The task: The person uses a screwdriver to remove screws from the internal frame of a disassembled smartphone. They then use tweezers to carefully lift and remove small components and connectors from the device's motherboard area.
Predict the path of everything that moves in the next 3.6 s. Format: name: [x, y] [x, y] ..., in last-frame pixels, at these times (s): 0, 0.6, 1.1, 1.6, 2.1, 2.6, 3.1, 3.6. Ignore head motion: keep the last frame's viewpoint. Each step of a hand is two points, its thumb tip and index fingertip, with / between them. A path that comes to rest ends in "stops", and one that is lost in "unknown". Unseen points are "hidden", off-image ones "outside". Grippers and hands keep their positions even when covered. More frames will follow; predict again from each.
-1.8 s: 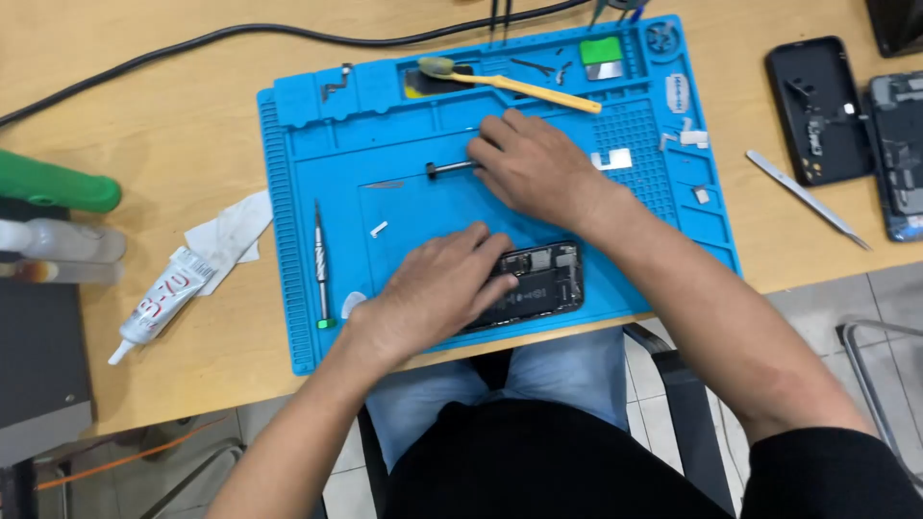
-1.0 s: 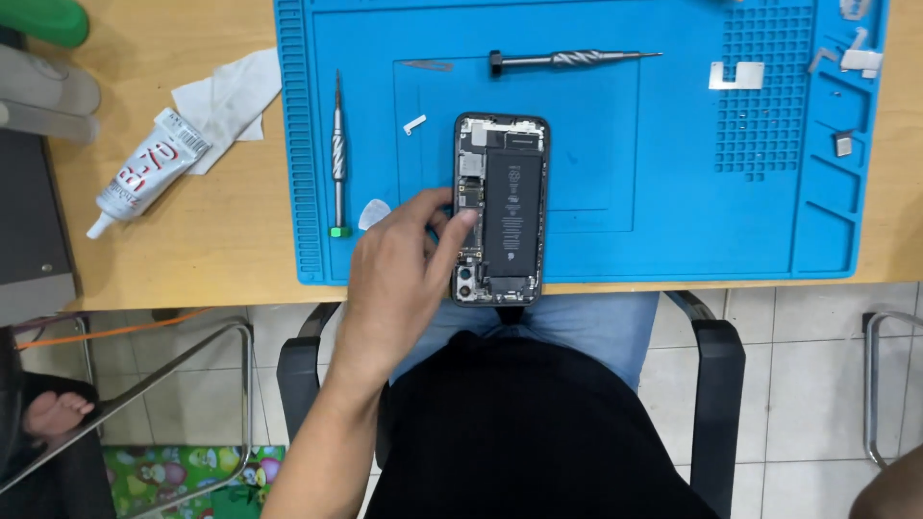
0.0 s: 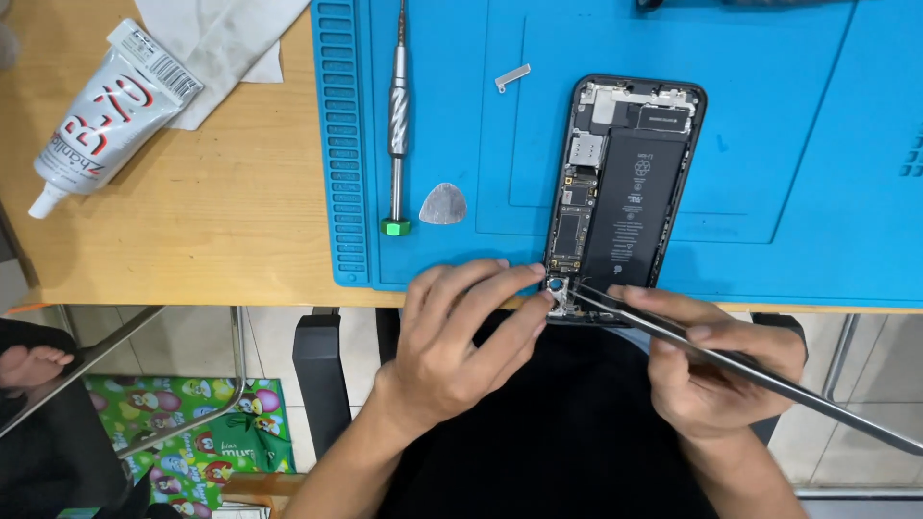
opened smartphone: [623, 199] [618, 191] [620, 191] [622, 195] [621, 196] [624, 194] [625, 200] [648, 230]
metal tweezers: [750, 373] [703, 302] [700, 281] [703, 242] [715, 228] [751, 215] [826, 208] outside
left hand: [540, 301]/[544, 300] [535, 286]/[542, 296] [539, 285]/[546, 293] [549, 286]/[558, 278] [554, 287]/[563, 277] [551, 283]/[566, 268] [558, 294]/[572, 271] [702, 317]/[630, 195]
right hand: [667, 336]/[704, 341] [665, 313]/[699, 310] [662, 309]/[697, 307] [674, 286]/[696, 285] [713, 275]/[742, 274] [719, 274]/[756, 276] [731, 277]/[766, 274] outside

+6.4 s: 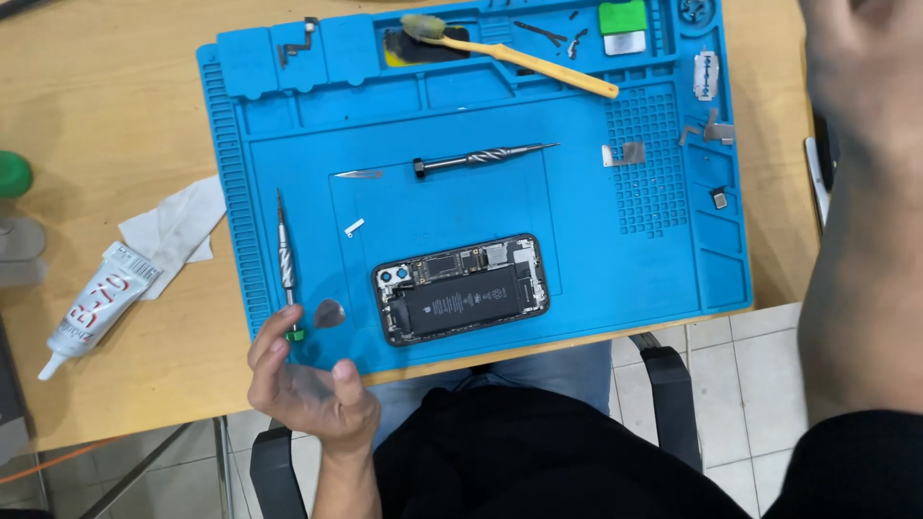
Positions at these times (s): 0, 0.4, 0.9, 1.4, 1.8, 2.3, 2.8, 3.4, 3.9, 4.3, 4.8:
blue-capped screwdriver: hidden [762, 175] [772, 212] [631, 317] [701, 323] [681, 352] [636, 362] [613, 356] [610, 354] [467, 268] [430, 266]
left hand: [340, 361]/[284, 346] [364, 349]/[307, 338] [428, 376]/[408, 353] [521, 386]/[523, 352] [491, 371]/[491, 360] [462, 415]/[463, 405] [449, 410]/[450, 397] [447, 393]/[453, 379] [458, 406]/[450, 377] [437, 334]/[396, 269] [451, 331]/[421, 257]

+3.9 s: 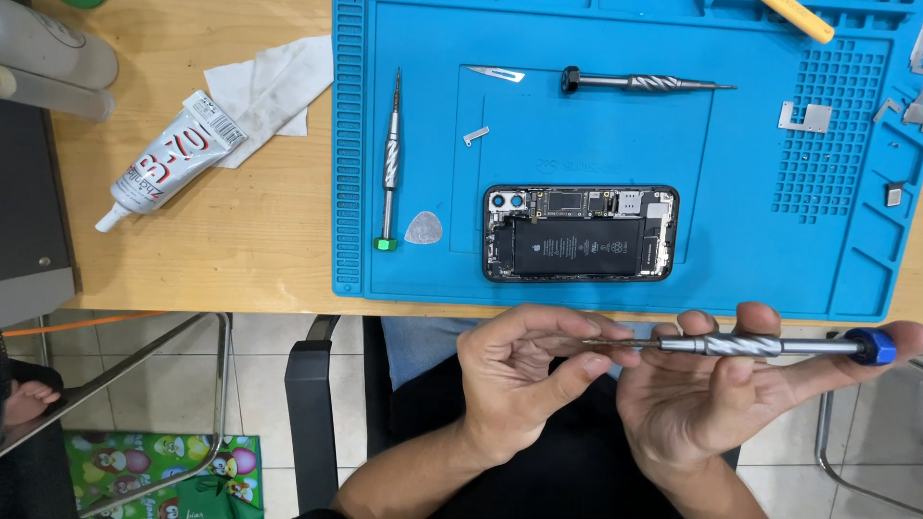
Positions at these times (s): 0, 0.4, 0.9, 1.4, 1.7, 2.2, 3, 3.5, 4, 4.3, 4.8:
blue-capped screwdriver: [743, 345] [663, 208] [625, 195] [607, 199] [584, 200] [587, 199] [584, 194] [584, 199] [585, 199] [595, 194] [863, 226]
left hand: [607, 367]/[597, 332] [566, 281]/[548, 194] [559, 282]/[563, 188] [561, 281]/[553, 185] [561, 283]/[543, 166] [561, 285]/[539, 163] [561, 285]/[537, 163] [559, 286]/[538, 164] [561, 280]/[533, 186] [564, 277]/[538, 190] [564, 278]/[546, 187]
right hand: [732, 358]/[885, 349] [631, 214]/[770, 221] [593, 203]/[685, 192] [582, 226]/[649, 196] [564, 223]/[610, 191] [570, 214]/[621, 177] [571, 216]/[629, 187] [563, 209]/[624, 185] [558, 217]/[620, 189] [571, 212]/[638, 184] [870, 237]/[890, 215]

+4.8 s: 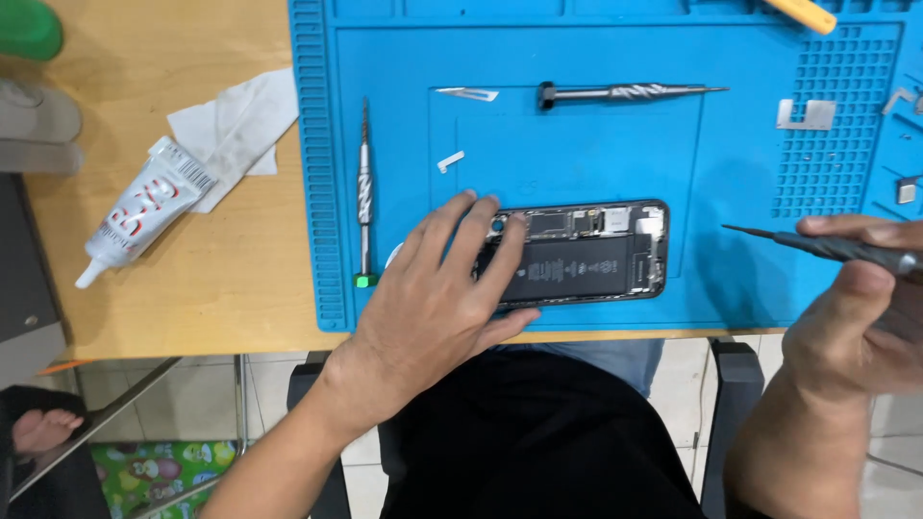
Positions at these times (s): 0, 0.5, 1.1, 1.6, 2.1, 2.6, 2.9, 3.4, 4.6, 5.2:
blue-capped screwdriver: [851, 251] outside outside [885, 314] [843, 370] [833, 381] [874, 358] [618, 229] [561, 228] [561, 215]
left hand: [543, 310]/[514, 222] [547, 310]/[524, 218] [548, 310]/[524, 219] [697, 394]/[685, 321] [680, 474]/[683, 436] [677, 470]/[677, 438] [549, 421]/[530, 330] [549, 304]/[530, 228] [543, 306]/[519, 232] [544, 303]/[519, 229]
right hand: [858, 266]/[881, 237] outside outside [896, 326]/outside [841, 388]/outside [833, 406]/outside [805, 355]/outside [578, 233]/[690, 253] [517, 252]/[549, 233] [524, 232]/[570, 222]

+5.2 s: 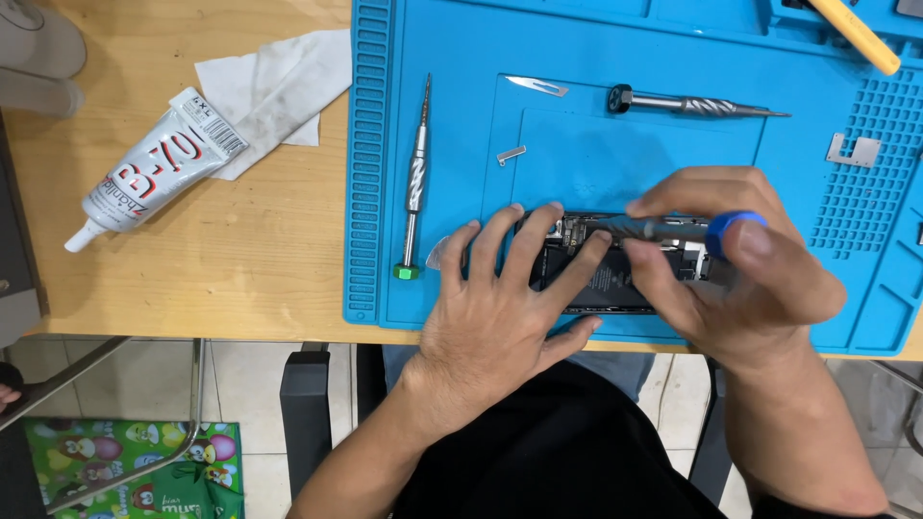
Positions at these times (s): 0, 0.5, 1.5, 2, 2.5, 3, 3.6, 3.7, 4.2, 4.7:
opened smartphone: [623, 265] [623, 266] [625, 267] [614, 264] [615, 276] [617, 269] [618, 266] [619, 265] [650, 269] [660, 261]
black-capped screwdriver: [698, 107] [698, 107] [698, 107] [698, 107] [698, 107] [688, 102] [671, 107] [674, 106] [892, 251] [710, 366]
blue-capped screwdriver: [663, 229] [673, 234] [670, 236] [848, 112] [629, 74] [666, 67] stops
left hand: [605, 315]/[596, 237] [603, 317]/[598, 238] [603, 317]/[597, 239] [582, 317]/[583, 232] [582, 336]/[557, 232] [601, 357]/[541, 269] [602, 368]/[548, 300] [595, 373]/[550, 303] [639, 385]/[588, 305] [602, 342]/[590, 306]
right hand: [628, 244]/[736, 245] [625, 250]/[750, 256] [613, 244]/[742, 263] [782, 129]/[814, 88] [638, 88]/[618, 52] [711, 127]/[730, 100] [694, 118]/[718, 96] [694, 120]/[720, 98] [829, 244]/[858, 192] [648, 335]/[656, 326]

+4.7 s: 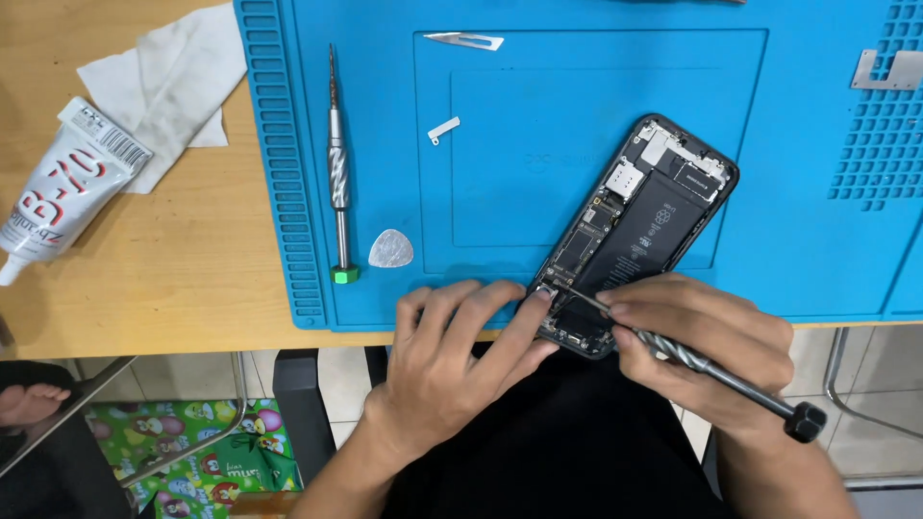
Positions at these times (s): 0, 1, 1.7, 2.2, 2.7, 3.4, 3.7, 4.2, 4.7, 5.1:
black-capped screwdriver: [685, 358] [705, 423] [302, 171] [337, 172] stops
metal tweezers: hidden hidden hidden [800, 422] [724, 382] [732, 372] [734, 371] [714, 373] [715, 368] [741, 368]
green-capped screwdriver: [337, 169] [337, 169] [337, 169] [393, 184] [424, 171] stops
left hand: [559, 336]/[542, 297] [596, 403]/[580, 336] [299, 224]/[292, 233] [544, 346]/[544, 331] [544, 331]/[551, 315] [507, 313]/[525, 298] [526, 308]/[546, 284] [537, 321]/[546, 308] stops
right hand: [608, 328]/[618, 316] [623, 417]/[619, 370] unknown

